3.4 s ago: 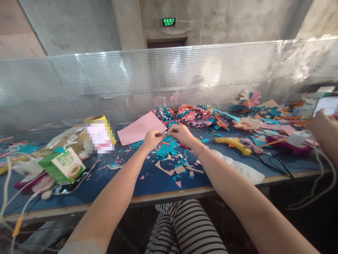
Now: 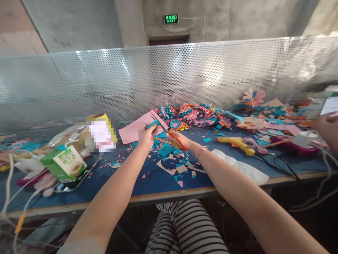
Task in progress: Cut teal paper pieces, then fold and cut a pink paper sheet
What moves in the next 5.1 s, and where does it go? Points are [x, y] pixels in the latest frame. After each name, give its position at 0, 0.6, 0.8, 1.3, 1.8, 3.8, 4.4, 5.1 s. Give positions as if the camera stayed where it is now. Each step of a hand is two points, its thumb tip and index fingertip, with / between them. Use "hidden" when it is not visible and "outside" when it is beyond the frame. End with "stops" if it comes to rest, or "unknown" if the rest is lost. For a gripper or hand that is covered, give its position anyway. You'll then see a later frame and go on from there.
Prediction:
small teal paper piece: [152, 126] [152, 125] [152, 125] [154, 126] [152, 122] [152, 121] [161, 124] [167, 127]
scissors with red and yellow handles: [170, 133] [170, 133] [170, 132] [171, 130] [171, 131] hidden [176, 123] [179, 121]
left hand: [158, 123]/[153, 125] [157, 122]/[153, 124] [157, 122]/[153, 124] [160, 125]/[156, 125] [159, 124]/[153, 127] [159, 124]/[154, 125] [164, 127]/[159, 126] [170, 130]/[166, 131]

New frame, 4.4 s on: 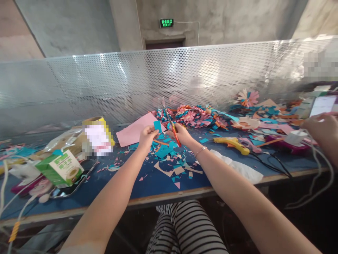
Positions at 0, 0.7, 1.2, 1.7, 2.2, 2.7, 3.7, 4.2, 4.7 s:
small teal paper piece: [157, 126] [164, 130] [161, 130] [156, 125] [151, 124] [152, 123] [152, 124] [153, 124] [156, 128]
scissors with red and yellow handles: [172, 126] [174, 123] [176, 123] [172, 127] [167, 135] [167, 134] [167, 134] [167, 133] hidden
left hand: [160, 130]/[156, 129] [166, 133]/[163, 134] [160, 129]/[160, 128] [158, 127]/[153, 123] [155, 125]/[151, 127] [155, 126]/[152, 127] [155, 126]/[152, 127] [156, 126]/[153, 127] [156, 129]/[153, 129]
right hand: [165, 132]/[171, 131] [165, 129]/[172, 127] [167, 128]/[171, 126] [163, 130]/[170, 130] [161, 136]/[168, 142] stops

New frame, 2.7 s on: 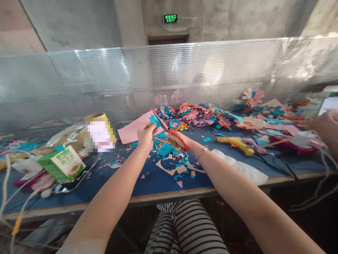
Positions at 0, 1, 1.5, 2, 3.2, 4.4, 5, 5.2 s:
small teal paper piece: [155, 121] [155, 121] [156, 122] [158, 125] [164, 129] stops
scissors with red and yellow handles: [170, 132] [170, 131] [170, 130] hidden [195, 137] stops
left hand: [158, 123]/[154, 124] [157, 123]/[154, 124] [159, 124]/[155, 125] [159, 126]/[156, 127] [164, 133]/[164, 130] [160, 130]/[163, 130] [166, 130]/[163, 128] [166, 130]/[163, 129]

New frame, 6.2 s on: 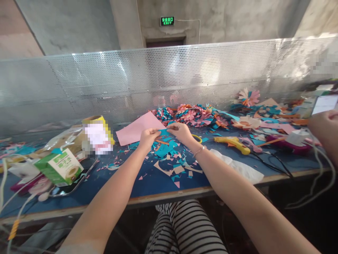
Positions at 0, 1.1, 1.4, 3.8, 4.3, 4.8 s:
small teal paper piece: [164, 131] [164, 132] [164, 132] [151, 125] stops
scissors with red and yellow handles: [192, 138] [192, 138] [192, 138] hidden [165, 135] [164, 134]
left hand: [163, 132]/[160, 130] [164, 135]/[164, 134] [164, 134]/[164, 135] [153, 125]/[146, 123] [154, 126]/[147, 126] [154, 126]/[147, 126]

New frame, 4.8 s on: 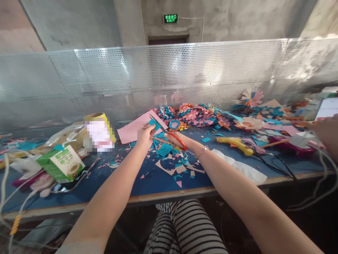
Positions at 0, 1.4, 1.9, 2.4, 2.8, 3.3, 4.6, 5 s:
small teal paper piece: [154, 124] [157, 127] [159, 128] [163, 131] [166, 130] [165, 129] [168, 131] [169, 130]
scissors with red and yellow handles: [168, 133] [169, 133] [184, 131] [196, 139] stops
left hand: [156, 125]/[150, 125] [157, 124]/[153, 126] [159, 126]/[155, 126] [163, 130]/[158, 128] [166, 131]/[163, 131] [164, 133]/[164, 131] [167, 130]/[166, 128] [168, 130]/[166, 128]
right hand: [162, 136]/[168, 142] [163, 134]/[171, 142] [179, 133]/[184, 135] unknown

